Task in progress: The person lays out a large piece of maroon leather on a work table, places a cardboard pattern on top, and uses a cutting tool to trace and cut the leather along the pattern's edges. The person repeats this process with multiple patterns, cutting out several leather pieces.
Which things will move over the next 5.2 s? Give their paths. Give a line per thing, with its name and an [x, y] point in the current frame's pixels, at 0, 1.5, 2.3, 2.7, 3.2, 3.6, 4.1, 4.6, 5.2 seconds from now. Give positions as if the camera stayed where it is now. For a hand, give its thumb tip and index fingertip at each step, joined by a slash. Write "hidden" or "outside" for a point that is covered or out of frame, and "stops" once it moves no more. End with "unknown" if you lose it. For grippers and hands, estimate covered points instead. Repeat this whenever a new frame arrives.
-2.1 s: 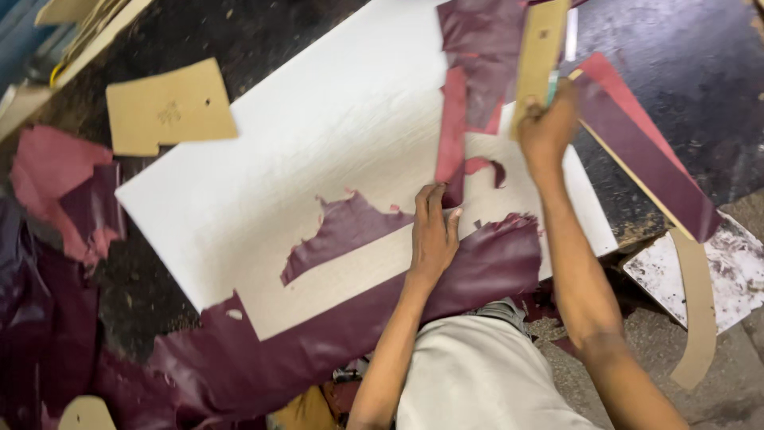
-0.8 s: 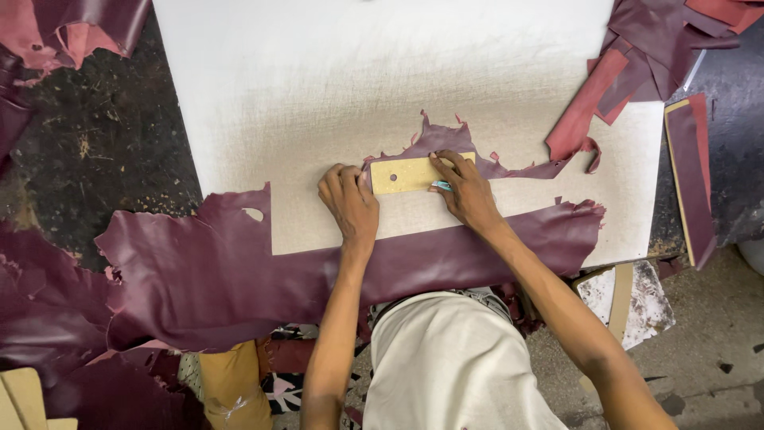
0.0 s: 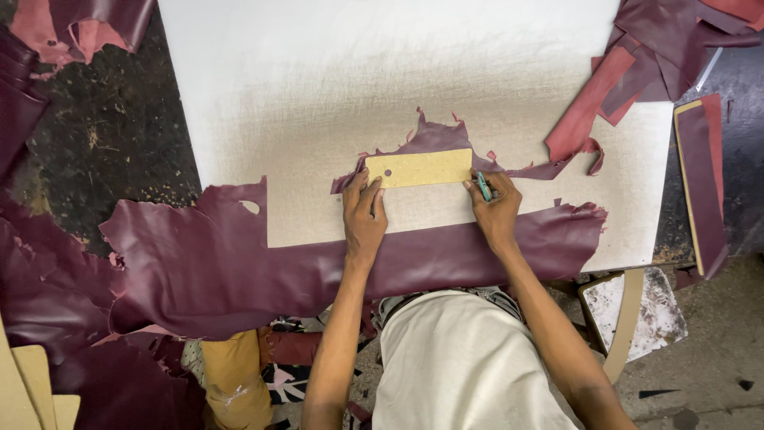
short rectangular cardboard pattern: [419, 168] [460, 176] [418, 172] [412, 175] [417, 178] [572, 181] [665, 58] stops
teal cutting knife: [483, 186] hidden [481, 170] [523, 195] [569, 223] [553, 229] [549, 233] [549, 226] [581, 221]
large maroon leather sheet: [322, 275] [322, 275] [322, 275] [322, 275] [322, 275] [322, 275] [322, 275] [322, 275] [418, 249]
ragged maroon leather offcut: [438, 139] [438, 139] [438, 139] [438, 139] [438, 139] [438, 139] [417, 150] [441, 128] [370, 147]
small rectangular leather piece: hidden hidden hidden hidden [378, 166] [582, 158] hidden hidden hidden
left hand: [380, 193]/[378, 180] [468, 211]/[453, 192] [444, 190]/[453, 160] [442, 192]/[452, 163] [439, 188]/[433, 160] [575, 171]/[559, 160] [573, 163]/[559, 129] [440, 131]/[434, 142] [351, 163]/[345, 159]
right hand: [467, 184]/[476, 174] [419, 170]/[398, 156] [480, 171]/[483, 160] [463, 226]/[474, 203] [566, 220]/[568, 208] [553, 228]/[548, 218] [547, 235]/[546, 223] [548, 229]/[544, 219] [576, 223]/[576, 213]

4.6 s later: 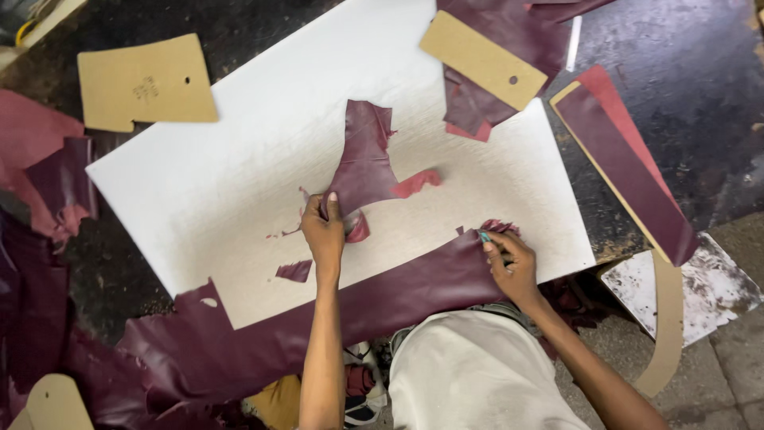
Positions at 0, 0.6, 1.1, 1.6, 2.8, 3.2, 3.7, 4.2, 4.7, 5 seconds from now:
teal cutting knife: [487, 240] [522, 226] [552, 221] [555, 221] hidden [562, 211] [540, 210] [538, 219] [536, 231] [525, 245]
large maroon leather sheet: [346, 313] [397, 294] [370, 299] [344, 308] [303, 250] [314, 239] [315, 245] [307, 263] [316, 253] [313, 257]
ragged maroon leather offcut: [362, 173] [316, 207] [333, 221] [330, 363] hidden hidden hidden hidden hidden hidden
left hand: [334, 193]/[337, 202] [290, 234]/[283, 232] [325, 278]/[317, 274] [212, 348]/[194, 337] [133, 264]/[121, 270] [220, 320]/[195, 319] [193, 341]/[185, 346] [167, 344]/[148, 356] [454, 229]/[428, 195] [478, 246]/[468, 208]
right hand: [485, 244]/[482, 234] [515, 230]/[516, 217] [507, 229]/[545, 216] [512, 218]/[530, 217] [476, 160]/[479, 162] [517, 215]/[550, 207] [516, 213]/[533, 221] [514, 230]/[528, 232] [508, 237]/[520, 239] [500, 253]/[513, 244]

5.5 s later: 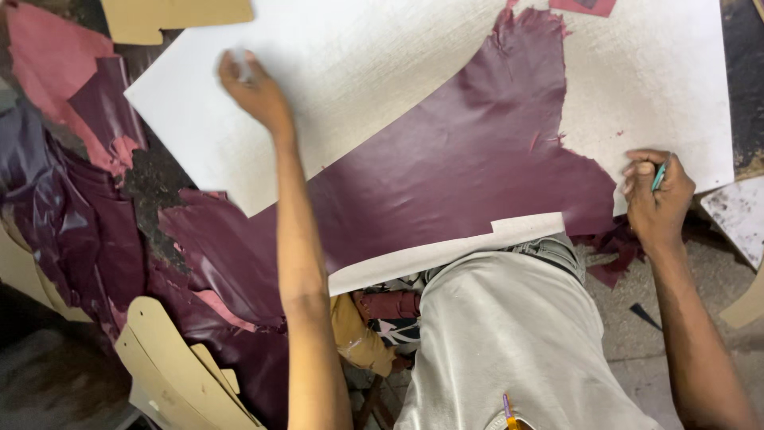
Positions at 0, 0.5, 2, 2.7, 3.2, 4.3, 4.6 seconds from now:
teal cutting knife: [658, 177] [665, 180] [516, 159] [549, 281] [537, 188] [552, 221] [549, 222]
wide notched cardboard pattern: [173, 14] outside [425, 189] [452, 279] [419, 207] [428, 198] [426, 197]
left hand: [243, 45]/[217, 41] outside [396, 241]/[370, 229] [395, 291]/[391, 283] [356, 233]/[357, 223] [385, 252]/[384, 249] [385, 251]/[382, 249]
right hand: [640, 159]/[630, 162] [647, 162]/[635, 167] [495, 167]/[507, 167] [546, 252]/[519, 250] [510, 186]/[516, 161] [510, 220]/[519, 199] [506, 222]/[517, 202]

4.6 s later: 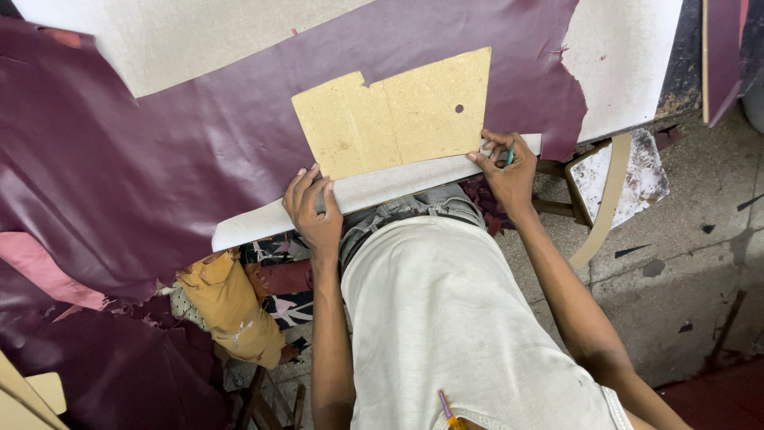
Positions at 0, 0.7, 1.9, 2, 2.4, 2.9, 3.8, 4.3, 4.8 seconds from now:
teal cutting knife: [510, 154] [527, 147] [396, 72] [400, 73] [398, 83] [398, 109] [482, 66] [492, 61] [474, 145]
wide notched cardboard pattern: [394, 117] [398, 114] [411, 122] [410, 123] [408, 123] [407, 125] [389, 127] [381, 123] [390, 127]
left hand: [330, 184]/[328, 179] [344, 169]/[318, 146] [437, 154]/[369, 109] [438, 158]/[372, 111] [433, 160]/[376, 102] [398, 146]/[377, 100] [410, 169]/[347, 106] [398, 169]/[333, 103] [402, 168]/[340, 98]
right hand: [468, 155]/[481, 135] [512, 137]/[516, 128] [431, 84]/[386, 54] [441, 86]/[395, 54] [442, 117]/[408, 64] [409, 154]/[412, 96] [518, 77]/[486, 45] [524, 78]/[499, 41] [466, 186]/[488, 148]

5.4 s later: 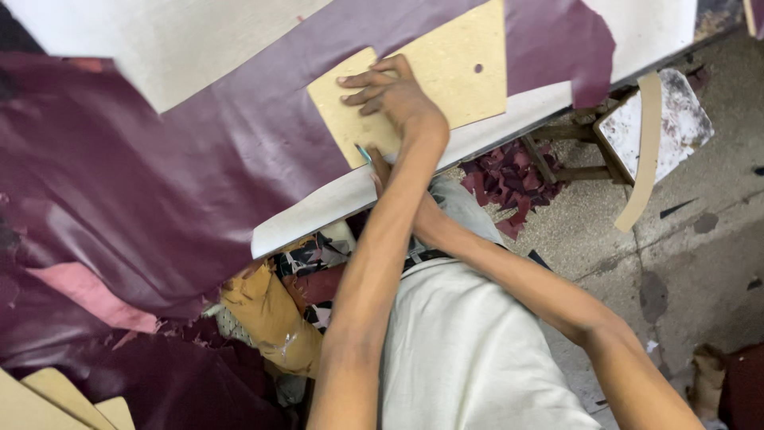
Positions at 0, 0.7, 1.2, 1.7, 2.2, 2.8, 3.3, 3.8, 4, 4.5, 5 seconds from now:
teal cutting knife: [364, 154] [365, 166] [448, 119] [535, 70] [628, 18] outside [485, 5] outside outside outside outside
large maroon leather sheet: [239, 161] [239, 161] [239, 161] [239, 161] [239, 161] [324, 127] [319, 100] [296, 150] [290, 129] [306, 142] [301, 145]
wide notched cardboard pattern: [412, 86] [434, 88] [425, 80] [408, 91] [411, 106] [463, 38] [409, 119] [418, 183] [344, 152] outside outside
notched leather panel with red backing: hidden hidden hidden hidden hidden hidden hidden [383, 195] [183, 194] outside outside
left hand: [386, 97]/[363, 60] [386, 99]/[379, 65] [387, 86]/[377, 51] [384, 129]/[355, 72] [363, 141]/[318, 93] [361, 130]/[331, 112] [341, 146]/[336, 140] [327, 266]/[330, 253] [169, 294]/[180, 215] [271, 86]/[255, 54] [451, 71]/[430, 22]
right hand: [370, 178]/[370, 140] [378, 181]/[367, 137] [395, 185]/[358, 159] [545, 131]/[514, 95] [625, 37]/[622, 14] [691, 1]/outside [465, 27]/[483, 4] [397, 49]/[419, 12] [424, 7]/outside outside outside

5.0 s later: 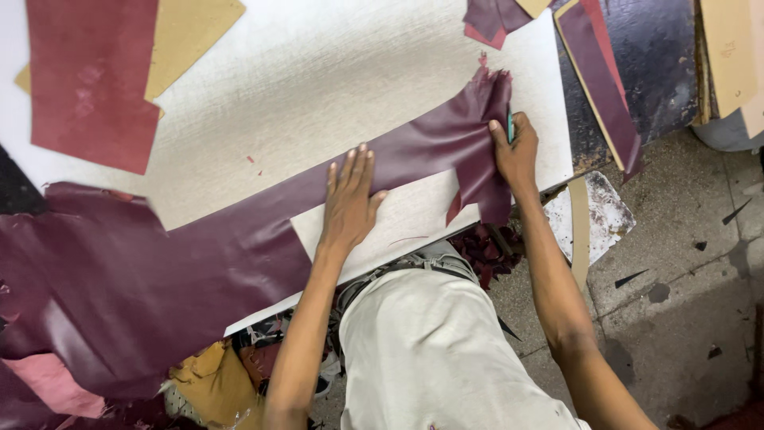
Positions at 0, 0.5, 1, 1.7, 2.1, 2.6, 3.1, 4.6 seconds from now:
teal cutting knife: [510, 125] [503, 211] [604, 108] [586, 128] [589, 111] [589, 99] [485, 121] hidden
large maroon leather sheet: [257, 245] [274, 217] [241, 257] stops
long narrow cardboard pattern: [587, 90] [587, 90] [580, 68] [573, 81] [575, 90] [526, 72] [375, 158] [397, 152]
maroon leather strip with pink backing: [600, 84] [600, 84] [600, 67] [611, 73] [610, 65] stops
left hand: [386, 192]/[369, 153] [476, 148]/[479, 111] [451, 169]/[447, 134] [443, 177]/[432, 143] [290, 210]/[264, 187] [308, 213]/[291, 187] [323, 206]/[309, 183] [408, 214]/[376, 190]
right hand: [488, 114]/[499, 126] [482, 225]/[492, 233] [577, 126]/[606, 97] [577, 136]/[580, 130] [568, 126]/[593, 105] [564, 110]/[563, 103] [462, 127]/[464, 114] [336, 194]/[314, 176]

